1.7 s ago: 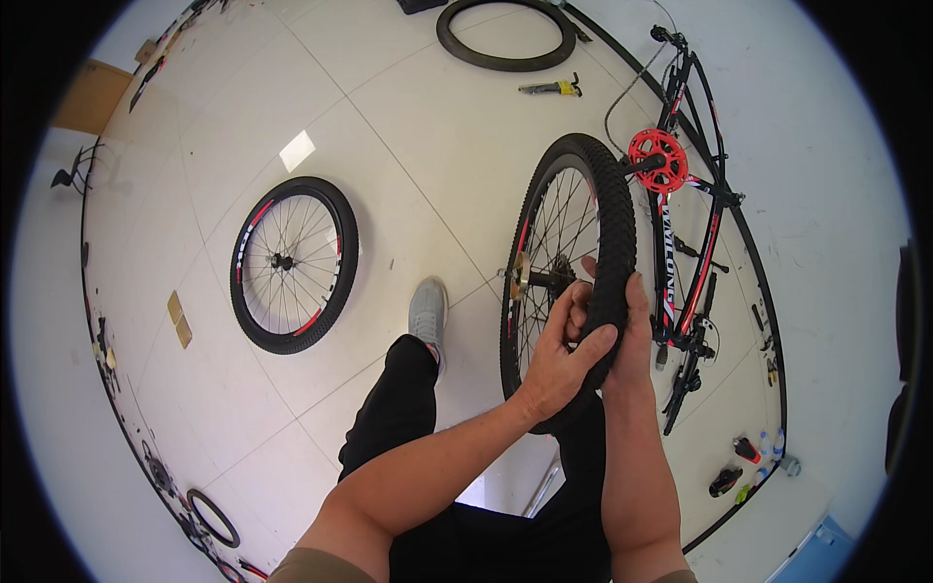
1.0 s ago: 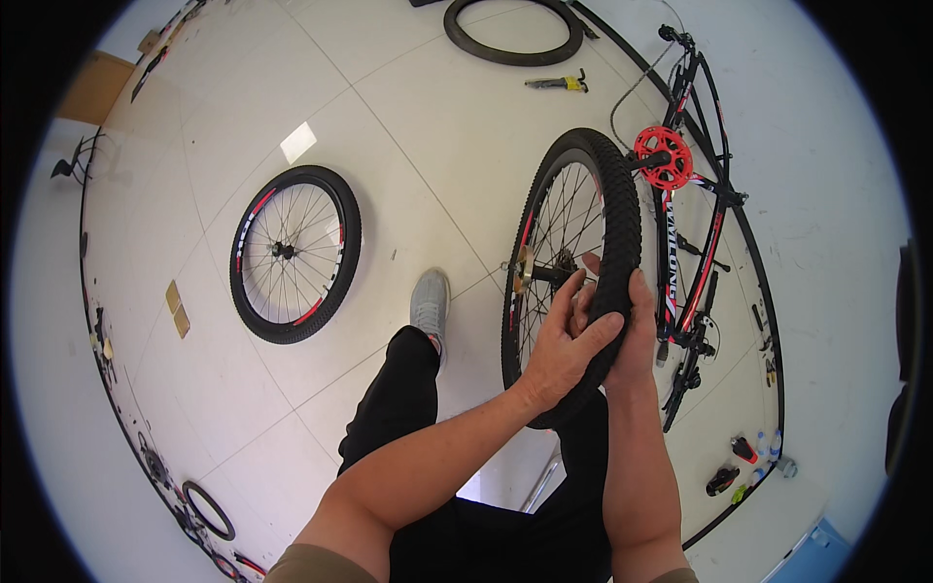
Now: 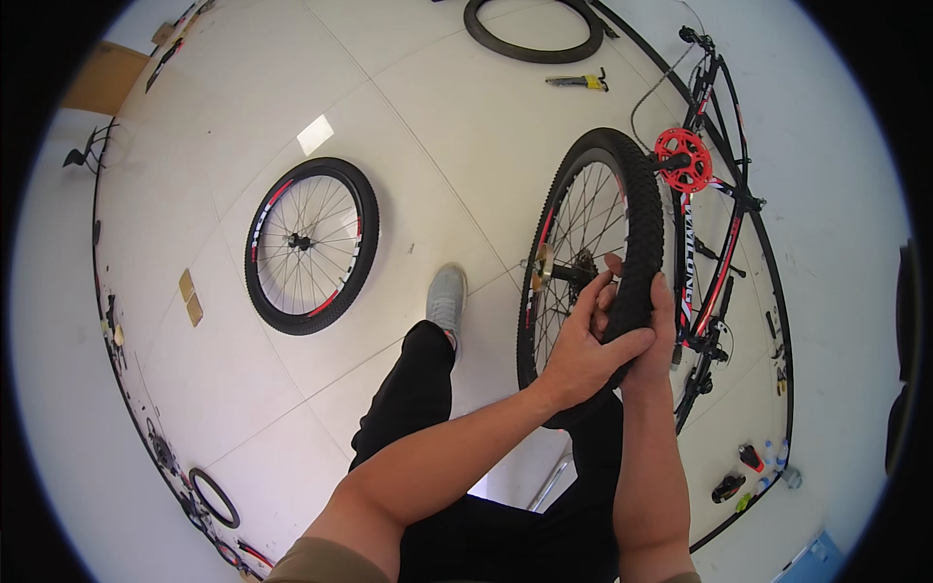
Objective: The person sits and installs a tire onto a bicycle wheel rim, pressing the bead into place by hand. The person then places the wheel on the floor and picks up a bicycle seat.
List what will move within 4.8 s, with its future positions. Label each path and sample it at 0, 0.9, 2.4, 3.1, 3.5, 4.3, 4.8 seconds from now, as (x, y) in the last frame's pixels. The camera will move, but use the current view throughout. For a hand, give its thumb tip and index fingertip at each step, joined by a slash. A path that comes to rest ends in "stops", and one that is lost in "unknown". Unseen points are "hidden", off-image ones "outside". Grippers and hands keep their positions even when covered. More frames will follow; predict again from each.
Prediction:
rear bicycle wheel with black knobby tire and sprockets: (590, 273) (587, 271) (593, 272) (574, 319) (582, 319) (584, 280) (559, 256)
left hand: (646, 338)/(613, 276) (651, 337)/(615, 275) (645, 336)/(612, 274) (633, 328)/(598, 293) (643, 357)/(594, 280) (572, 257)/(541, 219) (555, 254)/(526, 200)
right hand: (666, 275)/(612, 260) (667, 273)/(615, 259) (663, 274)/(611, 261) (639, 271)/(591, 277) (663, 263)/(613, 278) (631, 282)/(602, 262) (499, 353)/(561, 293)

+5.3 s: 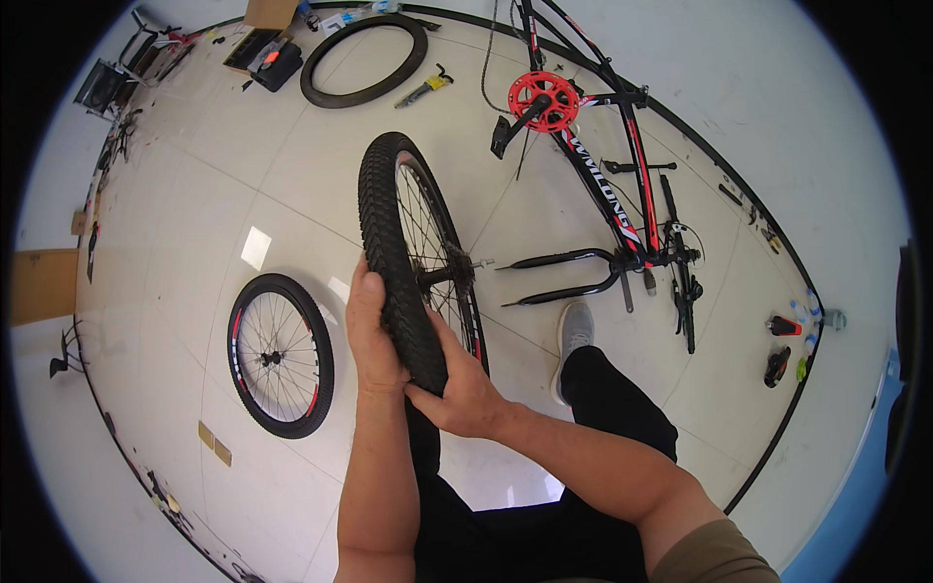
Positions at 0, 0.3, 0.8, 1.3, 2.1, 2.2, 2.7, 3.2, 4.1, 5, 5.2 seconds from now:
rear bicycle wheel with black knobby tire and sprockets: (420, 277) (424, 274) (426, 304) (426, 306) (413, 291) (428, 288) (441, 271) (434, 273) (437, 270) stops
left hand: (363, 273)/(386, 244) (338, 274)/(350, 262) (341, 275)/(364, 267) (370, 270)/(396, 256) (363, 258)/(385, 246) (382, 256)/(394, 243) (551, 317)/(464, 259) (527, 306)/(452, 257) stops
right hand: (412, 384)/(429, 306) (420, 368)/(435, 283) (399, 381)/(413, 308) (404, 385)/(417, 307) (429, 392)/(445, 319) (435, 368)/(453, 293) (529, 251)/(501, 250) (512, 251)/(495, 260) (513, 252)/(486, 251) stops

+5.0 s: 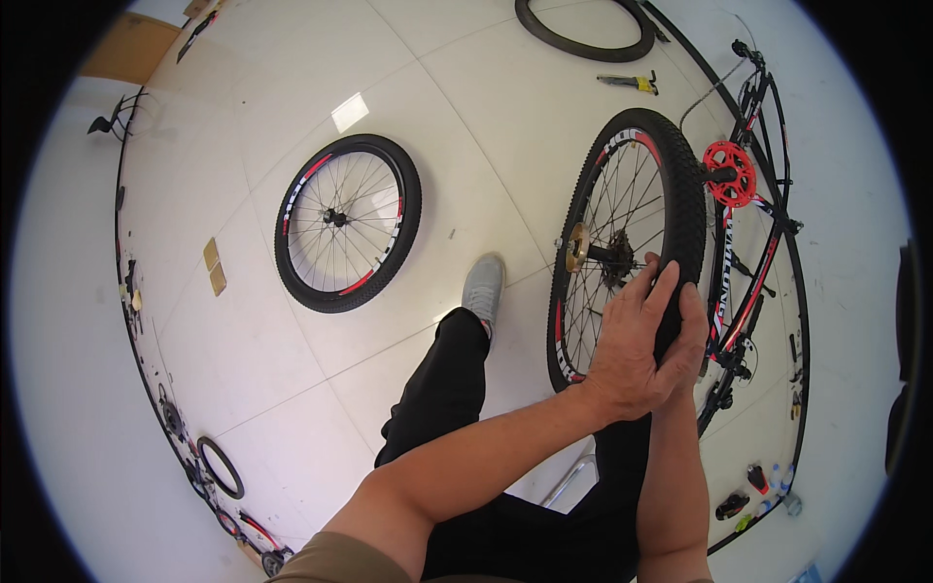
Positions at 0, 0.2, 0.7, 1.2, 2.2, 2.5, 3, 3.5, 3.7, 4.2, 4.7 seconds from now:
rear bicycle wheel with black knobby tire and sprockets: (627, 255) (627, 255) (628, 256) (632, 259) (580, 296) (569, 301) (555, 302) (598, 317) stops
left hand: (691, 348)/(665, 265) (691, 348)/(665, 265) (691, 348)/(662, 265) (634, 252)/(615, 227) (589, 206)/(595, 213) (573, 193)/(593, 220) (589, 198)/(593, 220) (673, 265)/(638, 218) (669, 264)/(634, 217) (679, 270)/(634, 224) (676, 263)/(632, 217)
right hand: (694, 286)/(663, 266) (690, 289)/(662, 270) (688, 290)/(664, 267) (683, 287)/(656, 267) (562, 327)/(557, 351) (541, 341)/(539, 368) (614, 321)/(608, 319) (630, 305)/(622, 301) (629, 311)/(621, 309) (628, 319)/(619, 320) (630, 320)/(621, 324)

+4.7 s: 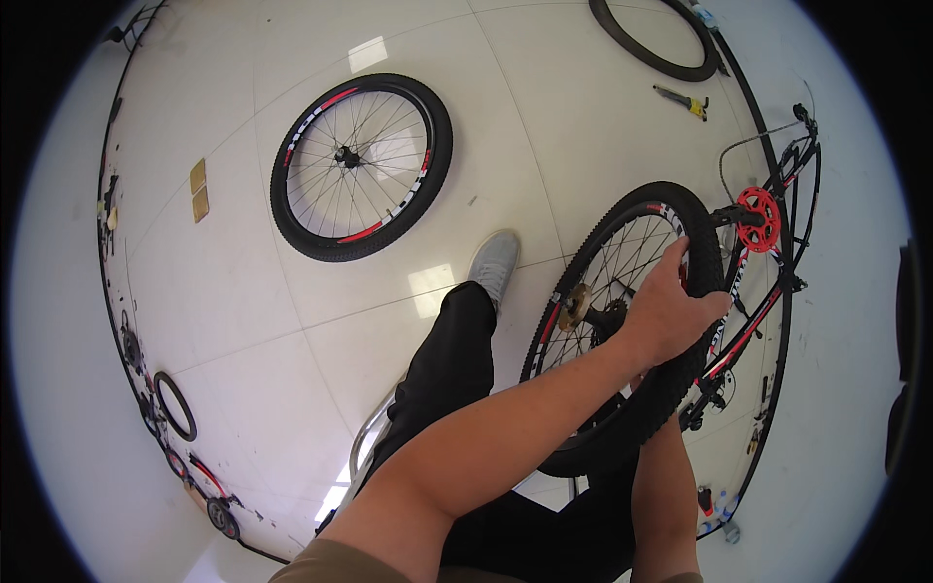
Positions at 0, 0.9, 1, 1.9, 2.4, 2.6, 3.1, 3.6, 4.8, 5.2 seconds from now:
rear bicycle wheel with black knobby tire and sprockets: (621, 328) (624, 330) (625, 331) (591, 300) (643, 315) (638, 317) (638, 326) (639, 317) (637, 312) (633, 310)
left hand: (724, 304)/(684, 243) (721, 331)/(680, 252) (722, 332)/(681, 254) (677, 262)/(667, 225) (659, 233)/(654, 213) (651, 210)/(657, 216) (651, 211)/(662, 229) (649, 210)/(660, 224) (643, 201)/(659, 226) (638, 198)/(650, 217)
right hand: (638, 332)/(628, 333) (641, 331)/(629, 335) (642, 331)/(630, 336) (618, 318)/(616, 314) (560, 390)/(630, 337) (552, 377)/(621, 323) (575, 365)/(612, 314) (571, 360)/(608, 313) (565, 350)/(600, 303) (565, 351)/(600, 304)

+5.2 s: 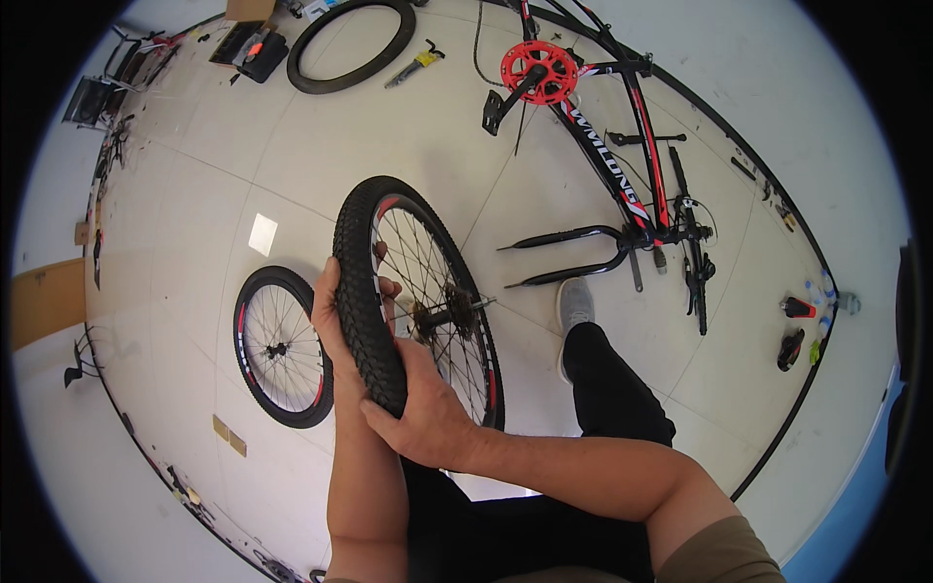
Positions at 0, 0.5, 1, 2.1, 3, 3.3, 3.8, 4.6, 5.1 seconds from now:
left hand: (328, 262)/(366, 247) (331, 266)/(365, 250) (327, 268)/(364, 253) (329, 267)/(373, 255) (326, 268)/(359, 271) (326, 268)/(358, 265) (330, 267)/(367, 255) stops

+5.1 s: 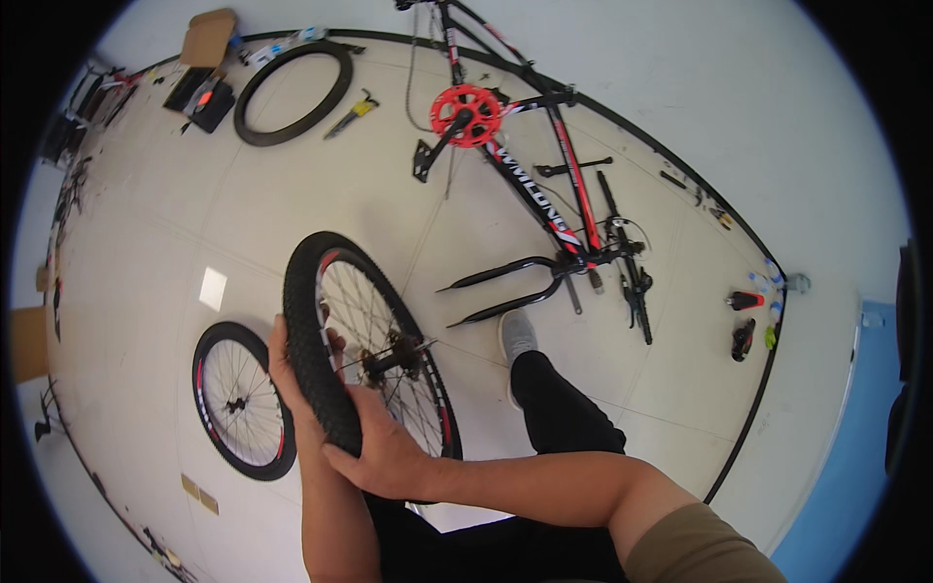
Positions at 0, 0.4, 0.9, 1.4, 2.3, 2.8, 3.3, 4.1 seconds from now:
rear bicycle wheel with black knobby tire and sprockets: (369, 364) (360, 367) (364, 366) (361, 368) (360, 367) (348, 334) stops
left hand: (278, 318)/(312, 305) (282, 314)/(317, 306) (285, 312)/(318, 304) (284, 315)/(317, 303) (285, 315)/(316, 303) (280, 325)/(319, 298) (270, 317)/(317, 318) (325, 313)/(338, 300)

